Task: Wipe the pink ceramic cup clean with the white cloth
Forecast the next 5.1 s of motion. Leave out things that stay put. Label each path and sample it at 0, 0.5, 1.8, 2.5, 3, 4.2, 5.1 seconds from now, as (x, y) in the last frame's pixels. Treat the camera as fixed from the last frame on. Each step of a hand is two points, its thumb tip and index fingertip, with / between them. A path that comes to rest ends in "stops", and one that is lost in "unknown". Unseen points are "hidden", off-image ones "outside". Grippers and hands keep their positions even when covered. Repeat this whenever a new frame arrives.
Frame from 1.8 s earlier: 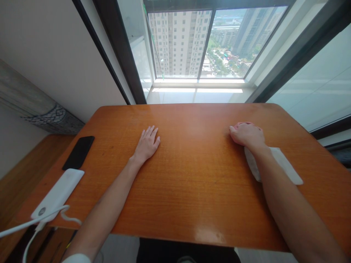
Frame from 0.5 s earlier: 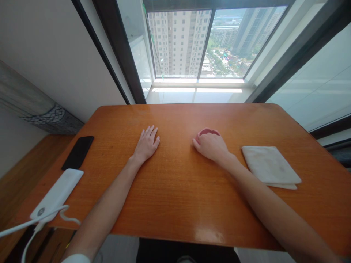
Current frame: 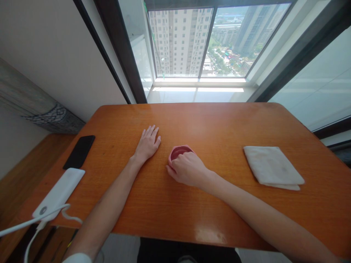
pink ceramic cup: (180, 155) (179, 150) (179, 145) stops
white cloth: (273, 167) (273, 167) (274, 163) (235, 168) (171, 187) (168, 185) (172, 185)
right hand: (169, 167)/(175, 167) (167, 160)/(173, 159) (266, 154)/(257, 143) (221, 168)/(222, 150) (154, 192)/(154, 169) (162, 183)/(153, 167) (208, 134)/(211, 126)

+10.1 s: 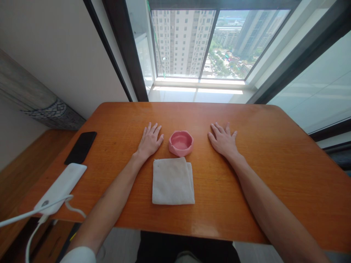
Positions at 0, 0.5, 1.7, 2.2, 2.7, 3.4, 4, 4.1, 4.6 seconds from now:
pink ceramic cup: (180, 143) (180, 143) (180, 143) (180, 143) (180, 143) (186, 133) (180, 150) (179, 150) (177, 155)
white cloth: (173, 182) (173, 182) (189, 174) (217, 113) (182, 136) (194, 140) (190, 157) (190, 157) (185, 169)
left hand: (162, 135)/(160, 127) (162, 135)/(161, 127) (162, 135)/(160, 127) (162, 135)/(160, 127) (162, 135)/(161, 127) (172, 141)/(174, 127) (176, 169)/(176, 156) (175, 167)/(174, 153) (172, 182)/(180, 157)
right hand: (209, 132)/(211, 125) (210, 133)/(211, 125) (193, 164)/(188, 170) (215, 134)/(208, 127) (175, 154)/(171, 138) (185, 134)/(191, 143) (187, 142)/(178, 142) (189, 149)/(178, 143) (182, 169)/(186, 171)

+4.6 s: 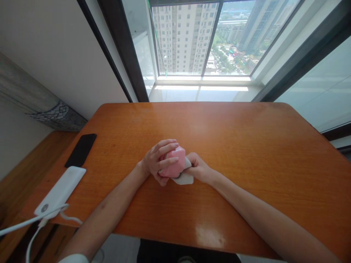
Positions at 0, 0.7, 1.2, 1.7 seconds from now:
white cloth: (185, 173) (181, 177) (187, 169) (196, 167)
left hand: (170, 189)/(178, 162) (167, 193)/(179, 162) (174, 181)/(176, 151) (175, 186)/(181, 156)
right hand: (181, 174)/(185, 177) (178, 177)/(176, 179) (173, 174)/(179, 177) (189, 155)/(178, 152)

